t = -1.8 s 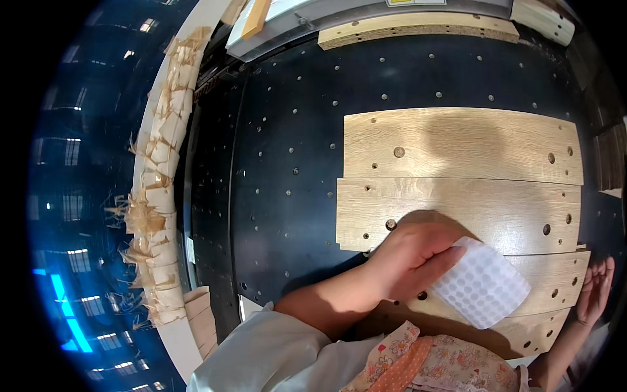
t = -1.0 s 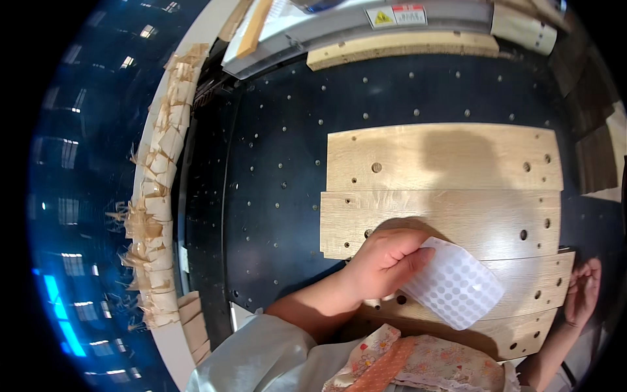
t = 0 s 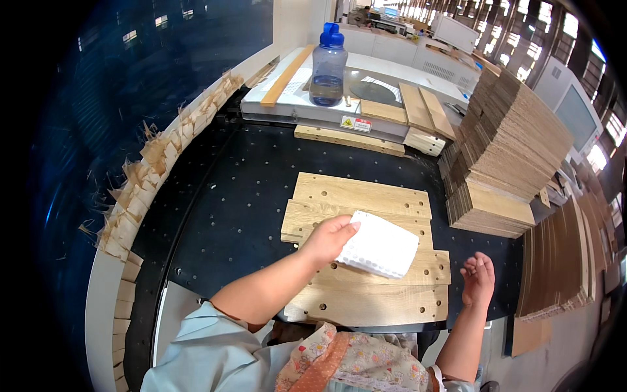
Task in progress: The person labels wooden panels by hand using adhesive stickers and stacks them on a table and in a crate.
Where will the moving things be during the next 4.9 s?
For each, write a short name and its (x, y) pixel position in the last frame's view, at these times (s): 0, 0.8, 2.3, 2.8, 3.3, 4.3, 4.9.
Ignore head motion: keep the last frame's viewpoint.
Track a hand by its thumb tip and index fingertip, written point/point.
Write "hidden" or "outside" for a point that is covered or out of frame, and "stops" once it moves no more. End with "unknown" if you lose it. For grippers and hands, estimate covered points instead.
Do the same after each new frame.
white sheet of round stickers: (378, 245) (416, 295) (436, 305) (452, 319) (499, 312) (545, 298) (542, 295)
left hand: (358, 224)/(367, 228) (411, 289)/(403, 297) (408, 321)/(417, 316) (424, 333)/(424, 330) (511, 296)/(515, 302) (554, 282)/(557, 284) (552, 282)/(555, 283)
right hand: (479, 260)/(477, 254) (430, 292)/(439, 281) (502, 299)/(505, 296) (515, 301)/(517, 298) (509, 353)/(510, 354) (566, 300)/(566, 300) (568, 301)/(569, 302)

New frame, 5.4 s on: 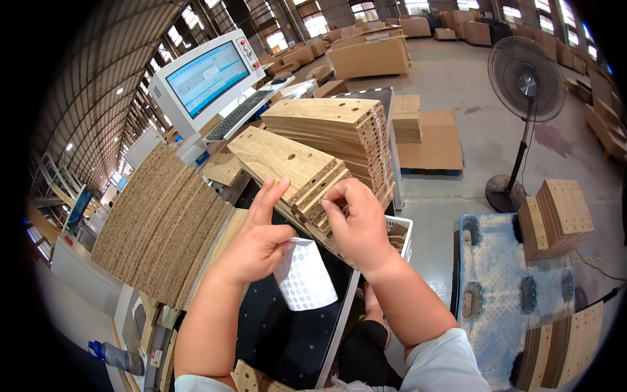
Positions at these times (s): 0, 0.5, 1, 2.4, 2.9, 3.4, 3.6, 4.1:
white sheet of round stickers: (305, 274) (301, 274) (294, 310) (224, 368) (222, 360) (235, 381) (241, 385) (240, 391)
left hand: (288, 247)/(291, 243) (292, 242)/(293, 242) (252, 296)/(258, 292) (230, 387)/(218, 375) (230, 387)/(220, 378) (224, 384)/(223, 381) (222, 385)/(223, 381) (220, 390)/(213, 365)
right hand: (326, 205)/(334, 199) (335, 196)/(365, 178) (321, 310)/(334, 275) (257, 382)/(239, 368) (258, 377)/(244, 372) (253, 380)/(250, 375) (257, 379)/(254, 375) (252, 381)/(252, 377)

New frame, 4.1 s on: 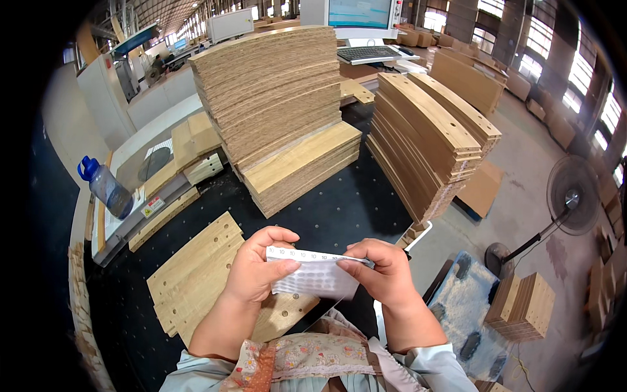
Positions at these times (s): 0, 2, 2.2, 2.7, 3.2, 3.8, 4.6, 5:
white sheet of round stickers: (316, 272) (412, 202) (419, 202) (422, 203) stops
left hand: (292, 265)/(294, 235) (409, 180)/(413, 177) (422, 180)/(426, 177) (426, 185)/(431, 183) stops
right hand: (341, 264)/(343, 260) (464, 174)/(464, 175) (465, 161)/(466, 161) (461, 155)/(464, 154) (466, 155)/(470, 153) (462, 160)/(466, 158) (458, 159)/(474, 139) (457, 152)/(469, 138)

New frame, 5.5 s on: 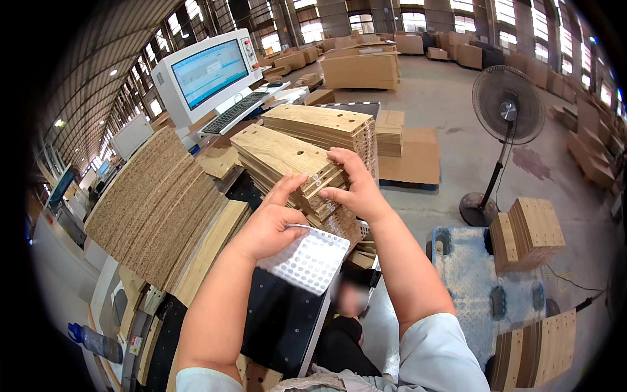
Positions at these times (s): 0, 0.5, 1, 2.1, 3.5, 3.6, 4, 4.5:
white sheet of round stickers: (307, 259) (304, 262) (237, 350) (164, 352) (158, 333) stops
left hand: (303, 235)/(304, 230) (290, 240)/(292, 234) (222, 358)/(206, 331) (154, 366)/(155, 358) (157, 344)/(160, 340) (153, 342)/(156, 339) (134, 336)/(131, 331) (133, 335)/(132, 330)
right hand: (322, 193)/(331, 153) (378, 224)/(372, 216) (263, 337)/(251, 320) (186, 348)/(183, 343) (171, 332)/(162, 322) (171, 329)/(164, 324) (160, 324)/(154, 320) (166, 327)/(159, 323)

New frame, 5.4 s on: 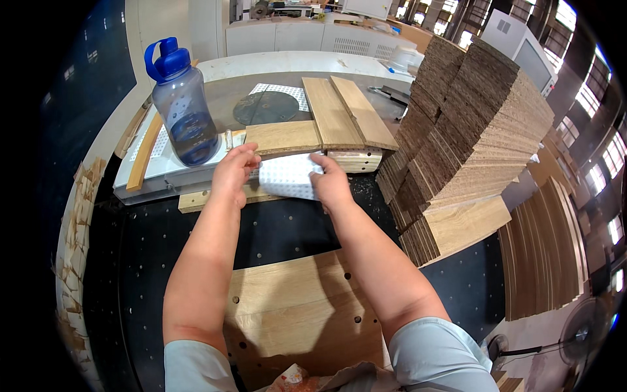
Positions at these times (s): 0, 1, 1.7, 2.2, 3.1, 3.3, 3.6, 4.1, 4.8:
white sheet of round stickers: (290, 175) (286, 165) (293, 171) (295, 170) (306, 168) stops
left hand: (250, 154)/(254, 146) (250, 159)/(256, 155) (255, 165)/(256, 152) (254, 182)/(259, 155) (297, 181)/(288, 146) (313, 181)/(299, 146) (315, 183)/(299, 142) (336, 214)/(326, 175) unknown
right hand: (312, 170)/(313, 155) (310, 162)/(311, 161) (316, 169)/(319, 168) (320, 176)/(328, 170) (445, 384)/(444, 381) (447, 386)/(446, 382) (446, 381)/(447, 378) (429, 391)/(429, 391) outside

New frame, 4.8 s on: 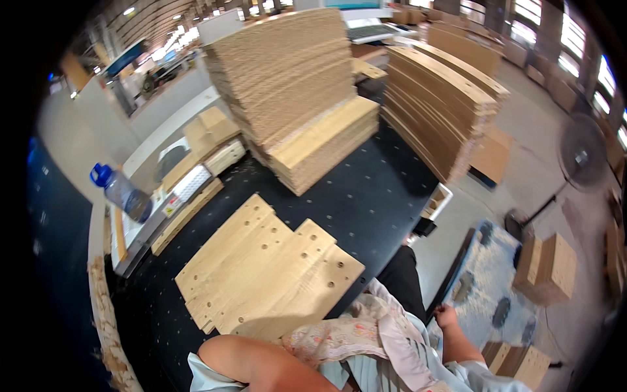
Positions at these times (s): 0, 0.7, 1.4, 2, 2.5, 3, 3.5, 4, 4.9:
stack of drilled wooden panels: (438, 113) (438, 113) (429, 111) (431, 113) (429, 104) (425, 100) stops
left hand: outside outside (382, 347)/(394, 338) (381, 211)/(371, 206) (377, 202)/(368, 196) (370, 208)/(361, 201) (366, 228)/(360, 218) (358, 297)/(366, 281) outside
right hand: (433, 312)/(435, 311) (428, 292)/(427, 293) (427, 184)/(459, 174) (426, 182)/(460, 173) (424, 171)/(456, 159) (415, 179)/(440, 165) (410, 196)/(427, 179) (411, 199)/(426, 184) (420, 199)/(432, 184)

